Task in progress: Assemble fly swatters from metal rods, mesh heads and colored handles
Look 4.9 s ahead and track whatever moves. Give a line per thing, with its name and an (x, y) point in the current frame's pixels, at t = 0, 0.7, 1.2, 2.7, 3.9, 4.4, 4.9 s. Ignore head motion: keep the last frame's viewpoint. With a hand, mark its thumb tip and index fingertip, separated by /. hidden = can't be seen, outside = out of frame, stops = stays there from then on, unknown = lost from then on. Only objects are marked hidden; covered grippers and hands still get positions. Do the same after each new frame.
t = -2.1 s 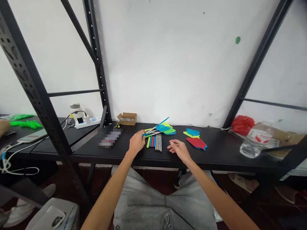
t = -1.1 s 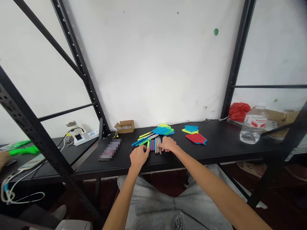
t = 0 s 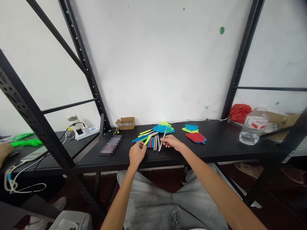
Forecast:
yellow handle: (147, 141) (150, 143) (155, 144) (149, 144) (150, 144) (150, 145) (151, 147)
yellow mesh head: (190, 131) (190, 131) (190, 131) hidden (178, 130) (177, 130) (175, 132)
left hand: (144, 147)/(144, 146) (145, 146)/(147, 144) (150, 148)/(152, 147) (148, 144)/(151, 149) (149, 144)/(152, 148) (149, 145)/(152, 150) (150, 146)/(151, 152)
right hand: (160, 139)/(163, 142) (172, 133)/(169, 134) (165, 135)/(162, 140) unknown

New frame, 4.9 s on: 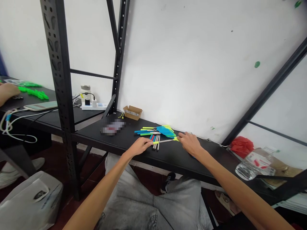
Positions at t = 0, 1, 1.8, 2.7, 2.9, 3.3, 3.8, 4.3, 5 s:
yellow handle: (154, 143) (147, 130) (146, 130) (146, 130) (146, 130) (146, 130) hidden hidden hidden
metal rod: (166, 141) (155, 129) hidden hidden hidden hidden hidden hidden hidden
yellow mesh head: (178, 139) (165, 129) stops
blue handle: hidden (149, 139) (146, 138) (159, 145) (158, 145) (155, 140) stops
metal rod: hidden (159, 142) (165, 144) (177, 140) (174, 139) (169, 134) stops
blue mesh head: (191, 139) (191, 139) (191, 139) (191, 139) (191, 139) (191, 139) (178, 142) (178, 139) (189, 131)
left hand: (153, 142)/(151, 148) (145, 130)/(144, 130) (144, 141)/(142, 142) (153, 146)/(153, 146) (153, 147)/(155, 145) (152, 141)/(155, 140) (151, 140)/(154, 140) (151, 141)/(154, 140) (150, 141)/(152, 144)
right hand: (182, 141)/(180, 141) (176, 148)/(175, 144) (164, 144)/(166, 148) (172, 140)/(170, 143) (166, 142)/(163, 142) (180, 138)/(179, 136) (178, 141)/(182, 137) (175, 136)/(178, 134) (189, 128)/(188, 126)

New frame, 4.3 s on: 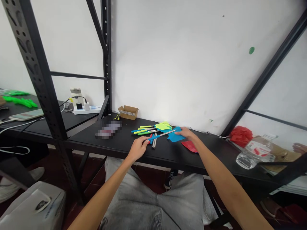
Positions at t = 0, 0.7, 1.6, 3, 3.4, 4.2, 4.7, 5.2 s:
blue handle: (153, 138) (153, 137) (154, 140) (145, 129) hidden hidden hidden hidden
metal rod: (167, 133) (167, 131) (167, 135) (154, 127) hidden hidden hidden hidden
blue mesh head: (176, 135) (187, 126) (187, 129) (165, 124) stops
metal rod: (155, 142) (155, 142) (155, 142) (155, 142) (155, 142) (162, 140) (171, 142) (172, 141)
left hand: (148, 140)/(152, 139) (147, 140)/(150, 143) (148, 143)/(152, 144) (142, 127)/(142, 129) (146, 132)/(145, 133) (158, 145)/(156, 149) (164, 150)/(162, 152) (162, 147)/(162, 152)
right hand: (173, 132)/(176, 130) (186, 123)/(185, 120) (185, 126)/(185, 123) (186, 139)/(183, 140) (185, 141)/(182, 140) (181, 142)/(177, 144) (169, 138)/(167, 143) (178, 141)/(175, 141)

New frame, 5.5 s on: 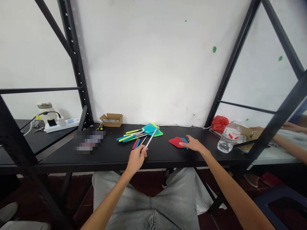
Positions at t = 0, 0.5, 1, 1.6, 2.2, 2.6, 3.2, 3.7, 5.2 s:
metal rod: (152, 137) (153, 138) (155, 139) (159, 143) (157, 144) (155, 148) (155, 146) (155, 144) (158, 141)
blue mesh head: (184, 141) (179, 142) (183, 141) (171, 133) (170, 134) (169, 135) (170, 135) (170, 136) (177, 129)
red mesh head: (177, 142) (178, 136) (167, 138) stops
left hand: (145, 148)/(148, 151) (145, 148)/(148, 152) (146, 150)/(148, 154) (149, 152)/(149, 155) (148, 152)/(148, 157) (147, 152)/(147, 157) (146, 149)/(145, 158) (146, 149)/(146, 155) (139, 147)/(139, 147)
right hand: (181, 143)/(186, 136) (178, 138)/(182, 138) (184, 140)/(187, 139) (172, 133)/(176, 134) (171, 133)/(176, 134) (170, 136)/(175, 133) (170, 136)/(176, 133) (170, 136)/(176, 133) (173, 135)/(174, 136)

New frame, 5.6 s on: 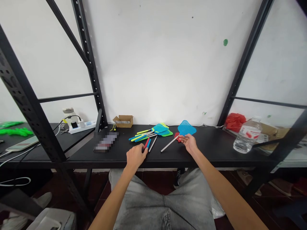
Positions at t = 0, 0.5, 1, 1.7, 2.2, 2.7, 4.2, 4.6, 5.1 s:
metal rod: (169, 144) (168, 142) (168, 135) (167, 136) (166, 140) (165, 141) hidden hidden hidden
blue mesh head: (187, 128) (186, 132) (189, 134) (187, 134) (186, 134) (183, 134) (159, 129) stops
blue handle: (148, 144) (149, 144) (151, 141) (149, 141) (149, 145) (152, 145) (137, 140) stops
metal rod: (153, 143) (153, 143) (153, 143) (153, 143) (153, 143) (153, 143) (153, 143) (154, 147) (159, 147)
left hand: (147, 148)/(144, 150) (146, 148)/(143, 150) (143, 145)/(143, 147) (141, 144)/(142, 147) (142, 144)/(143, 147) (146, 147)/(146, 147) (146, 146)/(148, 143) (148, 149)/(148, 150) (146, 149)/(148, 142)
right hand: (184, 136)/(185, 136) (185, 133)/(184, 135) (186, 134)/(186, 134) (184, 134)/(185, 135) (183, 134)/(184, 136) (180, 134)/(180, 137) (164, 141)/(163, 140) (156, 144)/(157, 144) (160, 145)/(161, 145)

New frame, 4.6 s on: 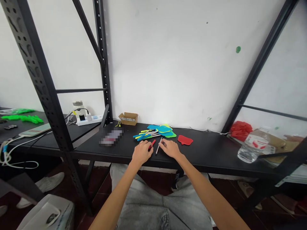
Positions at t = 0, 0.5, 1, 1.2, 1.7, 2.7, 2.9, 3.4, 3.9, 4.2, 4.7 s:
metal rod: (159, 146) (163, 147) (164, 145) (171, 138) (172, 138) (172, 138) (171, 138) (162, 140) (164, 140) (164, 143) (165, 145)
left hand: (152, 148)/(151, 148) (150, 147)/(152, 141) (150, 148)/(153, 146) (150, 147)/(153, 145) (150, 146)/(153, 145) (150, 147)/(154, 143) (150, 146)/(155, 144) (152, 147)/(154, 146) (151, 148)/(156, 144) (151, 148)/(156, 146) (154, 149)/(155, 148)
right hand: (160, 143)/(161, 144) (164, 145)/(164, 145) (164, 141)/(165, 145) (170, 137)/(169, 139) (172, 135)/(171, 138) (172, 135)/(168, 138) (169, 137)/(165, 140) (167, 137)/(164, 137) (183, 144)/(186, 141) (182, 145)/(187, 141) (180, 144)/(184, 139)

